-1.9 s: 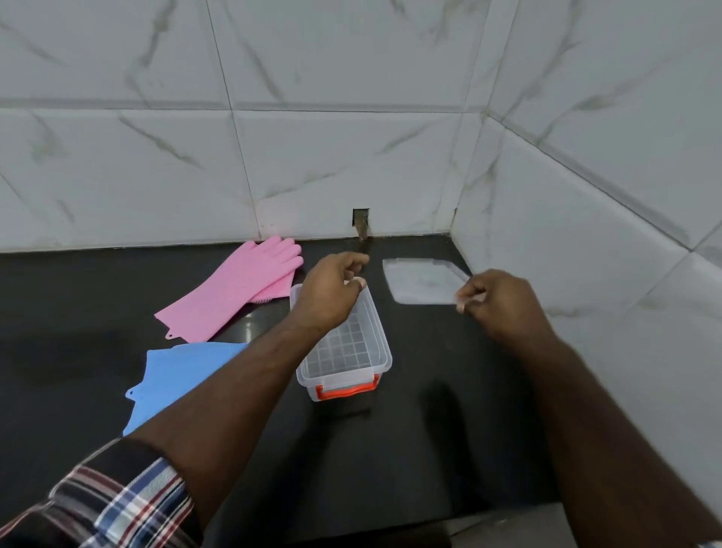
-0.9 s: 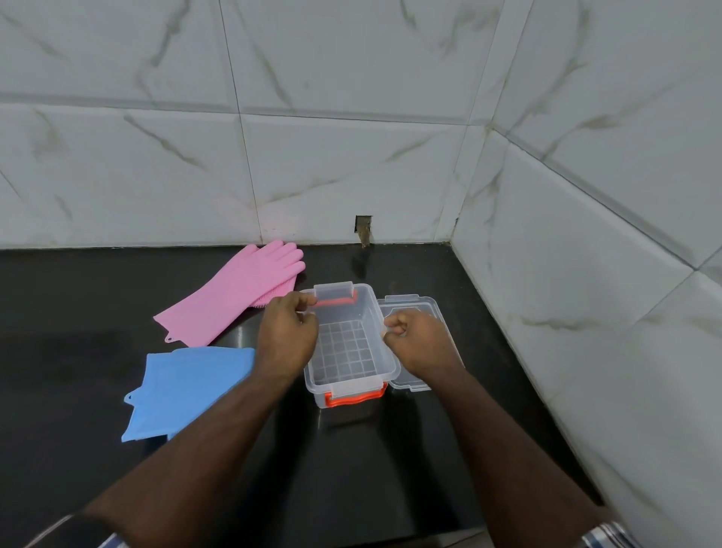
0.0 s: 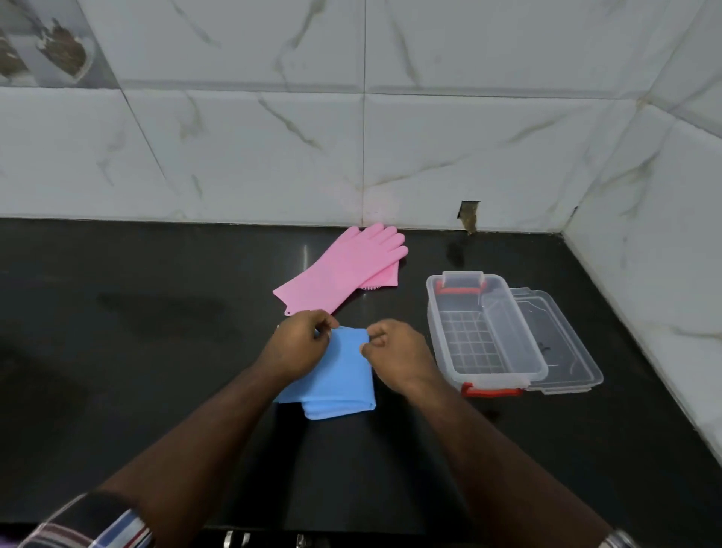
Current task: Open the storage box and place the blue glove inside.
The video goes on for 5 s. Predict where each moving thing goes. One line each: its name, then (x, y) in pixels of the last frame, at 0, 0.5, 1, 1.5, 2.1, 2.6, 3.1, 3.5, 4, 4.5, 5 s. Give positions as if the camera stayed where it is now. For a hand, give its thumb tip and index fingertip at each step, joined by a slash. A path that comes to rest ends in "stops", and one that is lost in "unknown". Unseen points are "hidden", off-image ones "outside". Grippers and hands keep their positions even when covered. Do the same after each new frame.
folded blue rubber gloves: (336, 373) (324, 371) (308, 338) (338, 305) (397, 308) (486, 299) (488, 322) (474, 332) (482, 344) stops
left hand: (322, 330)/(334, 328) (319, 341)/(329, 333) (324, 315)/(329, 302) (328, 267)/(340, 272) (364, 301)/(347, 261) (442, 293)/(438, 275) (465, 319)/(455, 286) (464, 333)/(454, 313) (482, 332)/(460, 312) (453, 346)/(447, 314) (457, 350)/(450, 319)
right hand: (366, 346)/(366, 335) (340, 360)/(359, 365) (343, 324)/(343, 293) (373, 280)/(370, 274) (426, 281)/(429, 263) (502, 298)/(505, 255) (505, 317)/(499, 280) (482, 337)/(480, 299) (492, 335)/(483, 312) (501, 345)/(491, 324) (497, 343)/(485, 322)

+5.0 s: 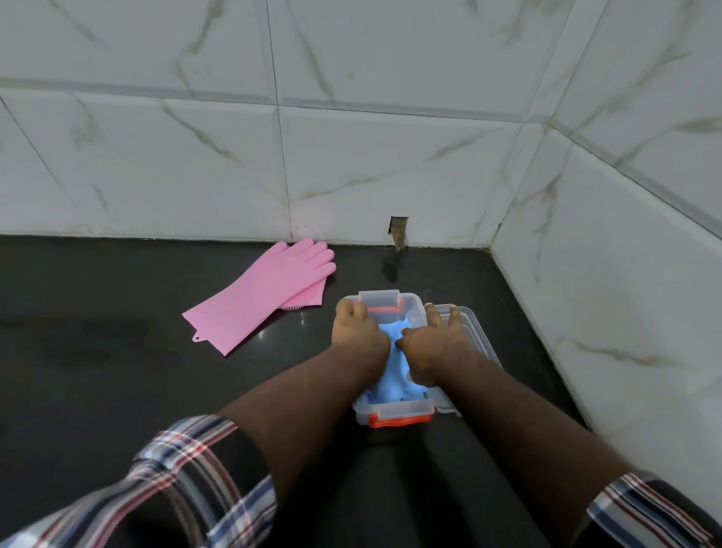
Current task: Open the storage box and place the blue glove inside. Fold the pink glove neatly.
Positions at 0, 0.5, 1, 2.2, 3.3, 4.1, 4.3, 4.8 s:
folded blue rubber gloves: (395, 364) (390, 361) (380, 374) (411, 358) stops
pink rubber glove: (258, 294) (258, 294) (258, 294) (243, 287) (263, 318) (262, 316) (261, 314) (255, 416)
left hand: (372, 374)/(368, 340) (373, 392)/(372, 355) (367, 345)/(370, 331) (236, 338)/(229, 332) (276, 343)/(284, 334) (239, 335)/(254, 328) (211, 306)/(224, 299) (164, 296)/(167, 287)
right hand: (411, 364)/(403, 342) (396, 385)/(393, 360) (382, 354)/(373, 344) (242, 349)/(247, 344) (306, 339)/(314, 326) (284, 311)/(288, 311) (278, 281)/(268, 271) (260, 400)/(264, 391)

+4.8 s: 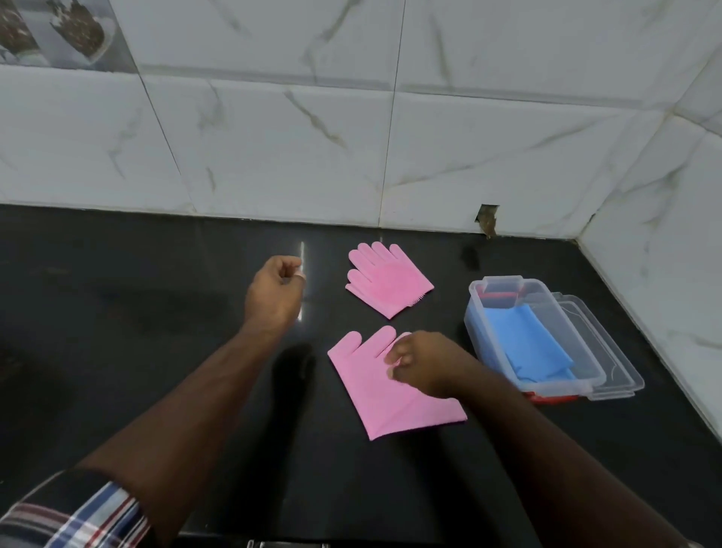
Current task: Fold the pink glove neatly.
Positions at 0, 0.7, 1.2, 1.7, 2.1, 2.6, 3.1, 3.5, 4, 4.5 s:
pink rubber glove: (386, 386) (381, 380) (369, 392) (372, 383) (343, 379) (361, 370) (381, 387) stops
left hand: (298, 271)/(300, 263) (326, 284)/(333, 307) (349, 345)/(343, 349) (310, 345)/(314, 338) (305, 358)/(309, 342) (328, 393)/(339, 385) (355, 356)/(359, 362) (370, 320)/(373, 324) (384, 303)/(375, 297) (357, 298)/(358, 308)
right hand: (389, 372)/(387, 365) (356, 348)/(356, 315) (392, 373)/(396, 353) (385, 347)/(381, 332) (375, 396)/(370, 381) (426, 412)/(406, 407) (406, 364)/(404, 361) (403, 323)/(409, 309) (411, 289)/(430, 270) (406, 289)/(413, 296)

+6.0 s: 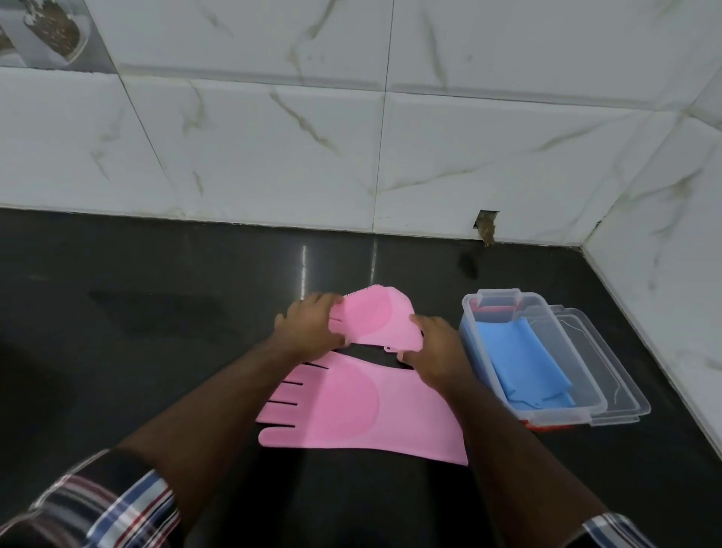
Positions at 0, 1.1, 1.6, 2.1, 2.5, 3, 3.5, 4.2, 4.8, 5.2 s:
pink rubber glove: (375, 318) (369, 322) (370, 324) (351, 336) (351, 403) (357, 401) (342, 379) (329, 374) (334, 379) (343, 377)
left hand: (344, 339)/(338, 299) (321, 306)/(332, 274) (316, 287)/(326, 288) (308, 317)/(313, 314) (289, 354)/(284, 369) (286, 358)/(284, 358) (266, 345)/(260, 338) (233, 337)/(245, 347) (260, 354)/(261, 340) (320, 416)/(319, 404)
right hand: (399, 354)/(413, 320) (415, 324)/(411, 295) (414, 309)/(410, 307) (426, 362)/(414, 354) (415, 449)/(402, 433) (395, 373)/(393, 355) (367, 366)/(366, 349) (352, 330)/(333, 315) (402, 398)/(384, 385) (412, 413)/(402, 396)

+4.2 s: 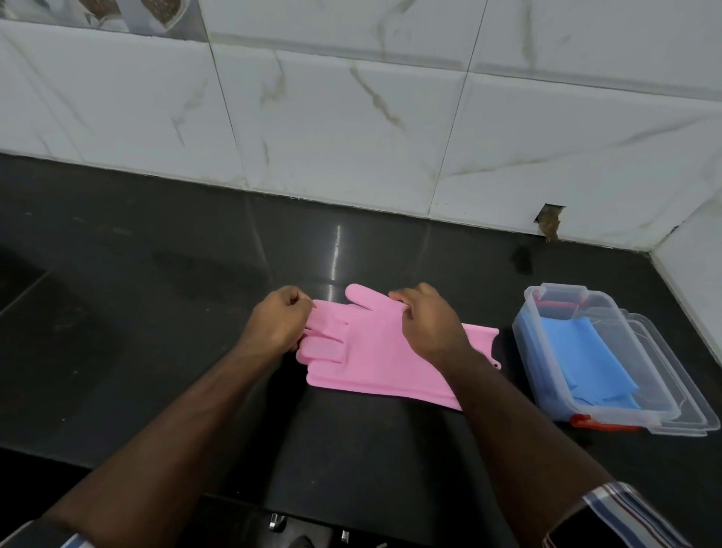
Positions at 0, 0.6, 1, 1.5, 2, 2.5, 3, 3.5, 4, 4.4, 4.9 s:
pink rubber glove: (387, 348) (391, 352) (397, 350) (408, 354) (405, 354) (407, 357) (402, 356) (402, 354) (413, 341) (406, 358) (404, 357)
left hand: (299, 302)/(309, 313) (322, 322)/(324, 308) (375, 386)/(374, 375) (373, 387)/(376, 384) (370, 382)/(377, 372) (357, 350)/(359, 347) (311, 323)/(313, 327) (309, 318)/(317, 317) (306, 306)/(317, 303) (303, 322)/(316, 320) (305, 321)/(309, 326)
right hand: (411, 308)/(392, 293) (455, 380)/(438, 365) (465, 395)/(455, 379) (480, 411)/(470, 387) (470, 399)/(463, 384) (478, 391)/(476, 384) (487, 360)/(503, 355) (484, 342)/(492, 348) (513, 336)/(513, 312) (495, 373)/(500, 344) (477, 355)/(482, 333)

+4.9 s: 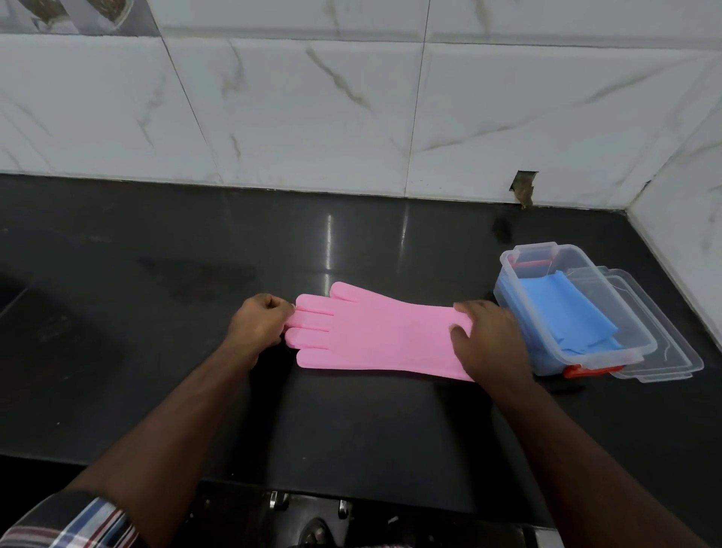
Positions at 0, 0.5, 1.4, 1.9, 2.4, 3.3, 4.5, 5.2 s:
pink rubber glove: (389, 345) (389, 345) (389, 345) (389, 345) (412, 337) (403, 344) (368, 331) (324, 324)
pink rubber glove: (387, 333) (378, 334) (385, 331) (385, 331) (400, 330) (398, 332) (385, 328) (361, 321)
left hand: (286, 308)/(291, 313) (301, 300)/(304, 303) (369, 320)/(360, 292) (371, 322)/(363, 291) (408, 343)/(396, 298) (408, 352)/(396, 298) (384, 357)/(381, 300) (362, 343)/(364, 302)
right hand: (455, 324)/(459, 302) (364, 290)/(354, 285) (399, 315)/(403, 292) (437, 320)/(441, 296) (461, 317)/(479, 285) (458, 332)/(461, 306) (408, 329)/(404, 273) (349, 315)/(355, 264)

